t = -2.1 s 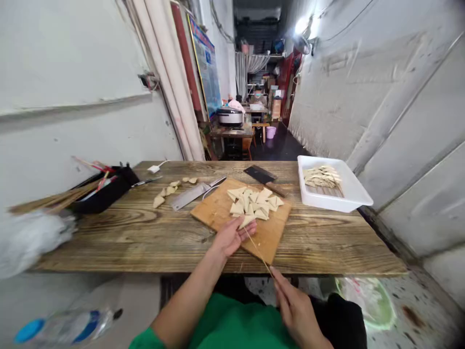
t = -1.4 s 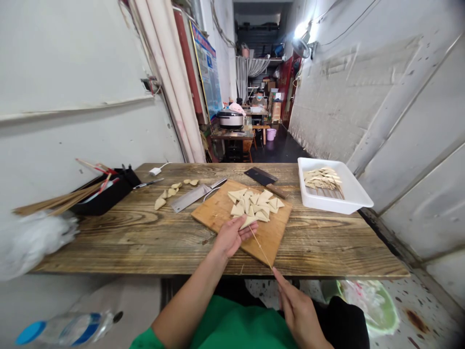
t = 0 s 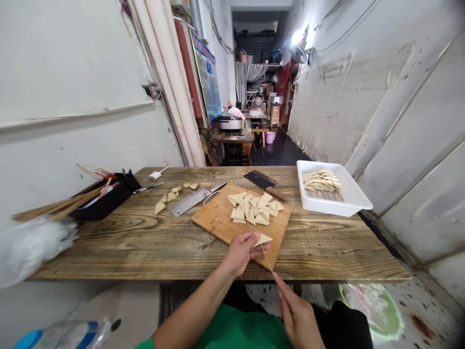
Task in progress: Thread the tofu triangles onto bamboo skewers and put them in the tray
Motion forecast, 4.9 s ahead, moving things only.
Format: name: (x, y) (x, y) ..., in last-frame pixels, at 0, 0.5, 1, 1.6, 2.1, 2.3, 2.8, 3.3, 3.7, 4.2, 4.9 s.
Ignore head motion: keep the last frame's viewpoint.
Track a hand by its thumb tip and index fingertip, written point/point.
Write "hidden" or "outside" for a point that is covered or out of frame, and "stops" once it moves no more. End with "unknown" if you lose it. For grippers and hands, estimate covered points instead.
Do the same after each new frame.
bamboo skewer: (270, 266) (276, 258) (272, 255) (265, 261) (265, 261) (266, 262) (265, 262) (265, 262) (265, 261) (267, 261) (272, 257)
tofu triangle: (262, 239) (275, 253) (273, 256) (265, 261) (266, 261) (267, 262) (265, 263) (266, 263) (266, 262) (268, 261) (272, 257)
tofu triangle: hidden (238, 214) (237, 212) (245, 224) (247, 228) (247, 228) (248, 229) (251, 230) (253, 231) (259, 236) (266, 245)
left hand: (261, 234)/(265, 238) (264, 237)/(266, 235) (241, 215)/(237, 211) (246, 220)/(250, 218) (248, 221)/(252, 223) (249, 222)/(252, 224) (250, 221)/(250, 225) (252, 225)/(255, 227) (254, 225)/(258, 227) (259, 230)/(264, 233) (246, 220)/(238, 215)
right hand: (282, 297)/(274, 274) (285, 285)/(278, 270) (285, 289)/(277, 273) (280, 292)/(271, 277) (280, 294)/(269, 277) (281, 294)/(269, 277) (280, 295)/(269, 279) (280, 295)/(269, 280) (278, 295)/(269, 278) (278, 296)/(270, 277) (281, 291)/(274, 274)

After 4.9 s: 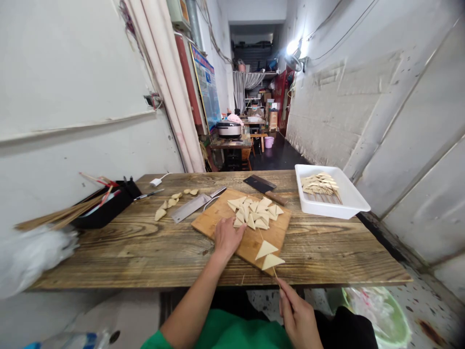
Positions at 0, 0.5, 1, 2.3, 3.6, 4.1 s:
bamboo skewer: (272, 262) (271, 263) (261, 265) (264, 266) (268, 265) (267, 264)
tofu triangle: (272, 262) (271, 263) (262, 266) (265, 267) (269, 264) (267, 263)
tofu triangle: (265, 249) (265, 251) (255, 256) (258, 256) stops
tofu triangle: (238, 223) (235, 221) (243, 227) (250, 231) (261, 238) (257, 240)
left hand: (246, 225)/(238, 220) (238, 227)/(235, 218) (239, 227)/(239, 227) (247, 231)/(248, 225) (259, 235)/(259, 231) (256, 238)/(256, 232)
right hand: (282, 296)/(275, 278) (283, 297)/(274, 281) (277, 300)/(266, 282) (279, 300)/(268, 284) (280, 299)/(271, 283) (284, 299)/(276, 291)

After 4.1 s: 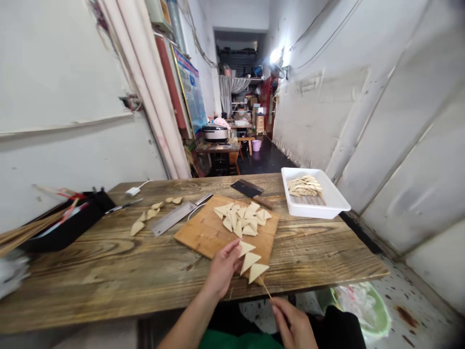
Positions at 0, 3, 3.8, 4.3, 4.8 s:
small bunch of bamboo skewers: hidden outside (204, 249) (291, 268) (309, 235)
left hand: (245, 246)/(244, 239) (35, 226)/(37, 226) (172, 262)/(179, 262) (275, 260)/(272, 260) (242, 210)/(235, 208)

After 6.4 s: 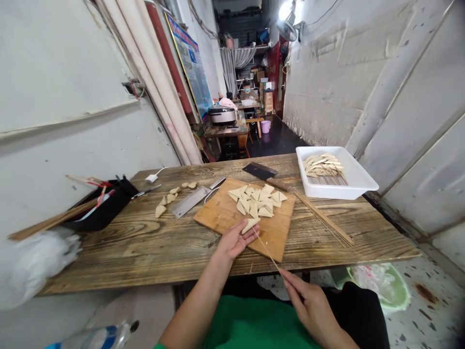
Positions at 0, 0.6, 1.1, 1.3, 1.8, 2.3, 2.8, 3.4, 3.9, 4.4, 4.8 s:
bamboo skewer: (271, 257) (269, 256) (269, 256) (269, 254) (270, 253) (272, 255) (275, 251) (280, 247) (279, 253) (272, 259) (272, 259)
tofu triangle: (251, 224) (251, 224) (254, 226) (255, 226) (258, 224) (260, 227) (274, 240) (280, 247) (280, 253) (273, 260) (273, 260)
tofu triangle: hidden hidden hidden hidden hidden hidden (240, 206) (240, 206) (241, 209) (251, 221) (253, 223)
left hand: (247, 221)/(250, 221) (248, 222)/(250, 221) (251, 224)/(252, 224) (253, 223)/(254, 224) (254, 219)/(259, 218) (256, 222)/(259, 222) (271, 234)/(275, 238) (249, 207)/(244, 196) (247, 213)/(247, 211) (248, 219)/(250, 218) (249, 220)/(252, 219)
right hand: (286, 284)/(276, 270) (284, 281)/(274, 267) (283, 281)/(273, 268) (282, 282)/(272, 267) (282, 282)/(272, 264) (284, 281)/(274, 264) (286, 277)/(277, 262) (290, 271)/(283, 260) (290, 277)/(282, 263) (285, 283)/(275, 271) (284, 281)/(274, 270)

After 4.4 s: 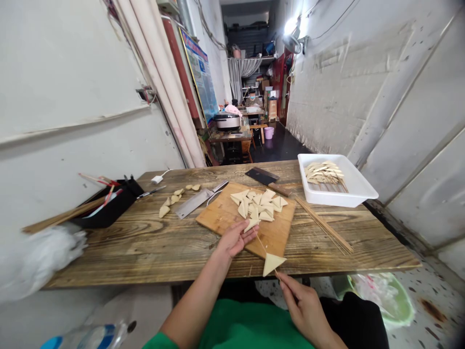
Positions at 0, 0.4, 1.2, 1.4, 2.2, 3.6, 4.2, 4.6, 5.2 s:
tofu triangle: (252, 224) (253, 225) (263, 232) (269, 239) (275, 245) (268, 249) (267, 251) stops
tofu triangle: hidden hidden hidden (243, 209) (243, 207) (252, 224) stops
left hand: (249, 222)/(251, 221) (250, 223)/(253, 222) (261, 231)/(264, 231) (268, 238)/(272, 238) (246, 215)/(242, 207) (250, 221)/(251, 215) stops

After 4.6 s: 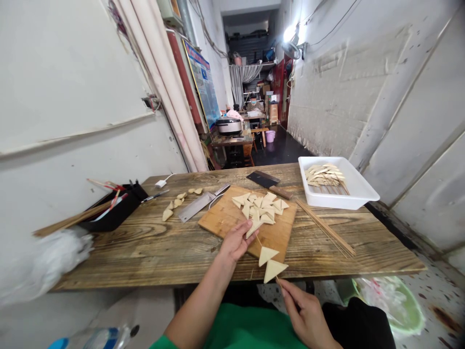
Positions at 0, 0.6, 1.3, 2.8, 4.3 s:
bamboo skewer: (272, 269) (272, 269) (273, 269) (277, 261) (327, 182)
tofu triangle: (274, 269) (274, 270) (274, 270) (278, 261) (326, 179)
tofu triangle: (267, 255) (267, 256) (268, 254) (272, 247) (324, 174)
tofu triangle: (254, 228) (253, 228) (255, 230) (267, 234) (323, 168)
left hand: (251, 223)/(251, 221) (250, 223)/(251, 221) (252, 224)/(253, 221) (265, 228)/(266, 227) (249, 214)/(247, 209)
right hand: (284, 293)/(275, 281) (284, 295)/(275, 283) (284, 294)/(276, 281) (287, 286)/(280, 271) (325, 189)/(328, 195)

